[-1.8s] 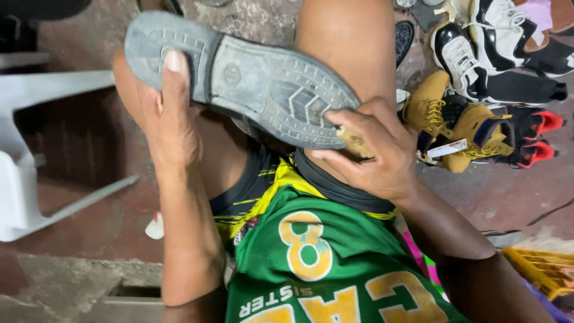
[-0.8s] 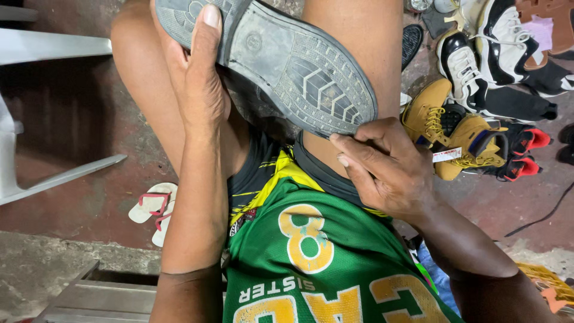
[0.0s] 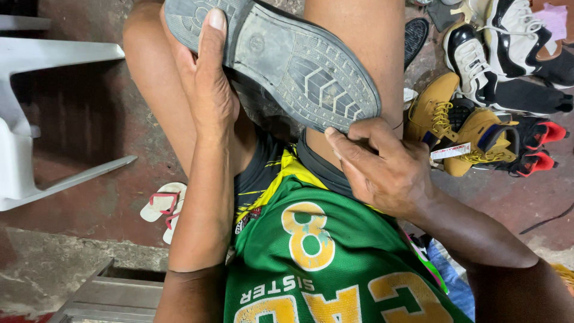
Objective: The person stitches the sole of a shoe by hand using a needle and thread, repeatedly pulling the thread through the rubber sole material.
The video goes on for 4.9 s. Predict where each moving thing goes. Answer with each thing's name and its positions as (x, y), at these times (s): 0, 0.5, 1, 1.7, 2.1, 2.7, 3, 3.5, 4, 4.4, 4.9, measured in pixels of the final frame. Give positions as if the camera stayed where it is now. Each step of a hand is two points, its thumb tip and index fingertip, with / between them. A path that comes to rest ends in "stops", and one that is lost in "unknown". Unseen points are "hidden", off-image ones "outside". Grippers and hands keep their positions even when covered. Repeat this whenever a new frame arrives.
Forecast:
black shoe with gray rubber sole: (273, 54) (275, 52) (274, 50) (275, 48) (277, 49) (276, 52) (278, 69) (272, 75) (273, 60) (277, 68) (274, 71)
wooden-handled stitching awl: (361, 145) (358, 146) (352, 142) (347, 134) (345, 134) (337, 132) (352, 123) (381, 107) (360, 128) (361, 146) hidden
left hand: (214, 24)/outside (213, 21)/outside (218, 19)/outside (220, 18)/outside (222, 22)/outside (223, 28)/(185, 3) (227, 42)/(195, 16) (176, 90)/(188, 39) (258, 84)/(194, 50) (257, 82)/(197, 37) (256, 92)/(202, 49)
right hand: (341, 154)/(330, 131) (339, 151)/(326, 129) (333, 145)/(318, 127) (324, 140)/(314, 120) (318, 135)/(310, 117) (309, 133)/(300, 112) (337, 128)/(325, 106) (370, 106)/(374, 79) (341, 118)/(340, 93) (344, 154)/(333, 133) (340, 158)/(320, 133)

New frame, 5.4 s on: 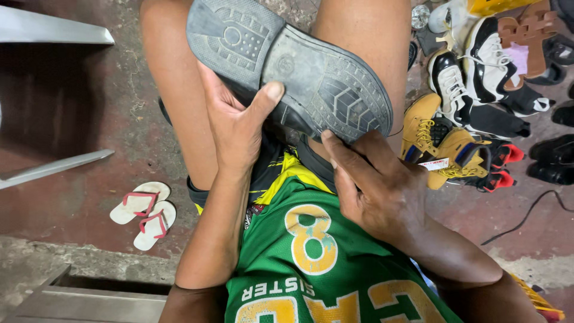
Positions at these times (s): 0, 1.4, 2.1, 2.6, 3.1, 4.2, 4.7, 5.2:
black shoe with gray rubber sole: (291, 72) (296, 71) (299, 78) (296, 77) (297, 78) (292, 79) (291, 71) (284, 62)
left hand: (279, 87)/(221, 35) (225, 63)/(203, 22) (237, 69)/(222, 34) (236, 68)/(223, 34) (235, 69)/(224, 35) (238, 68)/(223, 35) (240, 67)/(227, 35) (233, 66)/(226, 33)
right hand: (341, 162)/(329, 135) (328, 147)/(316, 121) (326, 152)/(313, 127) (320, 144)/(308, 119) (325, 141)/(310, 118) (311, 132)/(292, 110) (303, 128)/(282, 102) (293, 121)/(273, 96)

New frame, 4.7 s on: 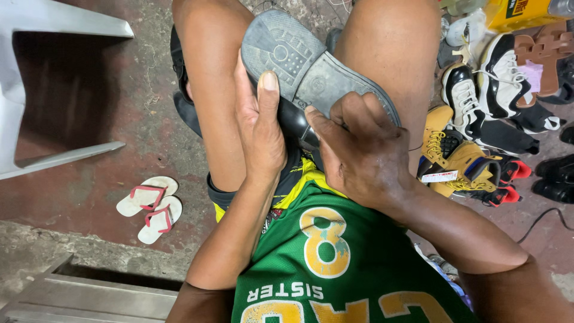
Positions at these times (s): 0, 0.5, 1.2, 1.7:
black shoe with gray rubber sole: (316, 83) (309, 73) (325, 87) (340, 93)
wooden-handled stitching awl: hidden hidden (426, 111) (416, 132)
left hand: (269, 76)/(255, 44) (262, 76)/(254, 43) (248, 68)/(251, 27) (330, 92)/(254, 29)
right hand: (325, 138)/(309, 112) (317, 131)/(300, 106) (428, 115)/(427, 94) (389, 136)/(423, 105)

